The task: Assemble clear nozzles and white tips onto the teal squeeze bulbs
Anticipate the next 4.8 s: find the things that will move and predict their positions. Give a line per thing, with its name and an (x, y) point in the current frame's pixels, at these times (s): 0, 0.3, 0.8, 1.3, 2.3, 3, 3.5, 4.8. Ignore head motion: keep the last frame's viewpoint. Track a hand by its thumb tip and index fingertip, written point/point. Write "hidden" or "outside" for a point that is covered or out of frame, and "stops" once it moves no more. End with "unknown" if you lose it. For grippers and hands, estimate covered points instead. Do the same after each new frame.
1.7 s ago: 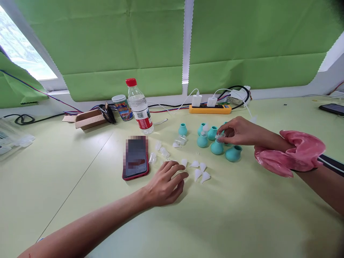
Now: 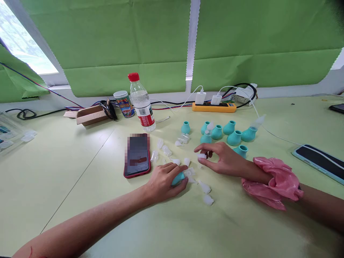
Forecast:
teal squeeze bulb with clear nozzle: (178, 178) (177, 175) (175, 174) (175, 174) (218, 149) (216, 148) stops
white cone tip: (202, 156) (197, 158) (191, 165) (188, 165) (225, 133) (225, 136) stops
white cone tip: (208, 200) (208, 200) (208, 200) (208, 200) (205, 216) (199, 200) (187, 176) (180, 167)
white cone tip: (210, 186) (210, 186) (210, 186) (210, 186) (210, 186) (210, 186) hidden (189, 165)
white cone tip: (204, 188) (204, 188) (204, 188) (204, 188) (204, 188) (192, 186) hidden hidden
left hand: (186, 179)/(188, 169) (185, 177)/(186, 168) (185, 174)/(186, 166) (184, 173)/(184, 164) (198, 216)/(204, 189) (199, 211)/(204, 194) (185, 177)/(190, 174) (180, 170)/(185, 164)
right hand: (200, 160)/(196, 155) (197, 159)/(200, 156) (197, 162)/(203, 162) (193, 165)/(200, 163) (221, 129)/(229, 130) (222, 131)/(224, 126) unknown

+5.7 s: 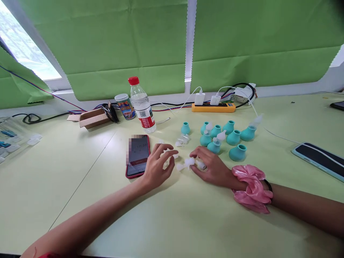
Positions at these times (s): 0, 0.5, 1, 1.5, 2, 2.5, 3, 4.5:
clear nozzle: (167, 151) (167, 151) (167, 152) (168, 154) hidden hidden hidden (181, 176)
white cone tip: (180, 166) (180, 166) (180, 166) (180, 166) (180, 166) (184, 172) (190, 168) (197, 170)
left hand: (173, 159)/(179, 155) (166, 164)/(164, 161) (163, 161)/(167, 160) (166, 155)/(166, 155) (173, 162)/(174, 163) (180, 168)/(181, 169) (180, 170)/(184, 169) (185, 180)/(187, 172)
right hand: (194, 165)/(189, 159) (197, 161)/(187, 156) (192, 165)/(187, 159) (192, 165)/(188, 160) (192, 164)/(187, 160) (189, 175)/(183, 173) (191, 172)/(187, 169) (189, 170)/(188, 171)

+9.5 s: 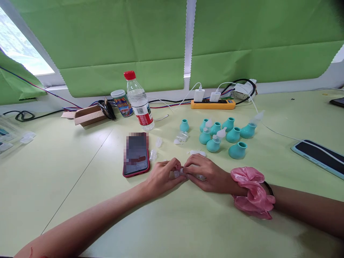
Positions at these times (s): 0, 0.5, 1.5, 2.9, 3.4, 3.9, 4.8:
teal squeeze bulb: (237, 150) (237, 150) (237, 150) hidden (238, 150) (223, 178) (200, 168)
clear nozzle: (178, 173) (178, 173) (177, 173) (181, 169) (178, 162) (174, 164) (183, 168)
left hand: (186, 176)/(179, 172) (186, 176)/(178, 171) (186, 177)/(178, 172) (181, 172)/(184, 168) (175, 164)/(181, 155) (178, 166)/(175, 165) (185, 170)/(187, 164)
right hand: (188, 175)/(182, 175) (189, 175)/(180, 174) (189, 176)/(181, 175) (203, 148)/(203, 142) (243, 154)/(249, 147) (229, 182)/(220, 177) (198, 170)/(198, 167)

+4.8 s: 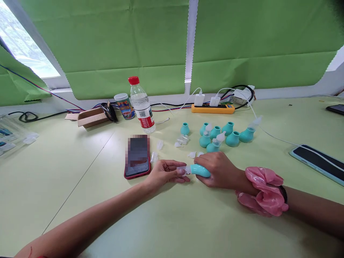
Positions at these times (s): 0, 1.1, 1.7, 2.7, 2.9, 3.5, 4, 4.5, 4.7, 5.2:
teal squeeze bulb: (200, 171) (202, 176) (204, 180) (204, 206) (208, 189) (201, 179) (200, 179) (201, 183) (202, 182) (205, 183)
clear nozzle: (184, 170) (186, 182) (189, 183) (185, 206) (194, 176) (187, 170) stops
white cone tip: hidden hidden hidden (188, 186) (188, 186) (179, 163) stops
left hand: (186, 172)/(188, 167) (190, 186)/(192, 179) (187, 190)/(198, 181) (185, 189)/(195, 180) (192, 192)/(190, 193) (179, 163)/(177, 162) (180, 164)/(179, 162) (180, 164)/(180, 162) (180, 164)/(181, 162) (181, 163)/(177, 163)
right hand: (198, 172)/(198, 170) (201, 190)/(200, 184) (194, 189)/(191, 182) (194, 222)/(196, 211) (197, 188)/(200, 193) (190, 180)/(190, 177) (189, 179)/(190, 177) (188, 176)/(191, 182) (190, 173)/(191, 179) (191, 168)/(191, 178)

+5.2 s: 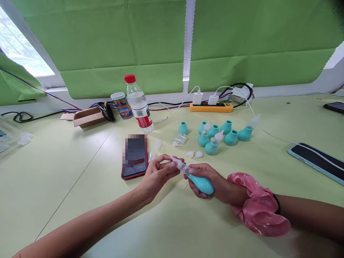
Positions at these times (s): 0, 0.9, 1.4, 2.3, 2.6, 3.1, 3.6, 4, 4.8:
teal squeeze bulb: (202, 184) (204, 186) (205, 185) (202, 183) (233, 185) (238, 155) (236, 151) stops
clear nozzle: (185, 170) (186, 173) (186, 174) (188, 178) (211, 164) (240, 147) (240, 144) stops
white cone tip: (178, 163) (178, 168) (179, 169) (179, 176) (226, 183) (244, 143) (247, 137) stops
white cone tip: (190, 154) (190, 154) (190, 154) (190, 154) (190, 154) (190, 154) (190, 154) (190, 152) (188, 147)
left hand: (178, 163)/(174, 163) (179, 168)/(174, 171) (179, 168)/(174, 170) (175, 176)/(185, 166) (178, 175)/(185, 171) (176, 180)/(185, 165) (175, 173)/(184, 169) (178, 174)/(184, 174) (159, 156)/(151, 156)
right hand: (188, 169)/(188, 178) (188, 171)/(188, 183) (188, 170)/(187, 183) (190, 186)/(187, 186) (229, 187)/(229, 189) (241, 151)/(240, 152) unknown

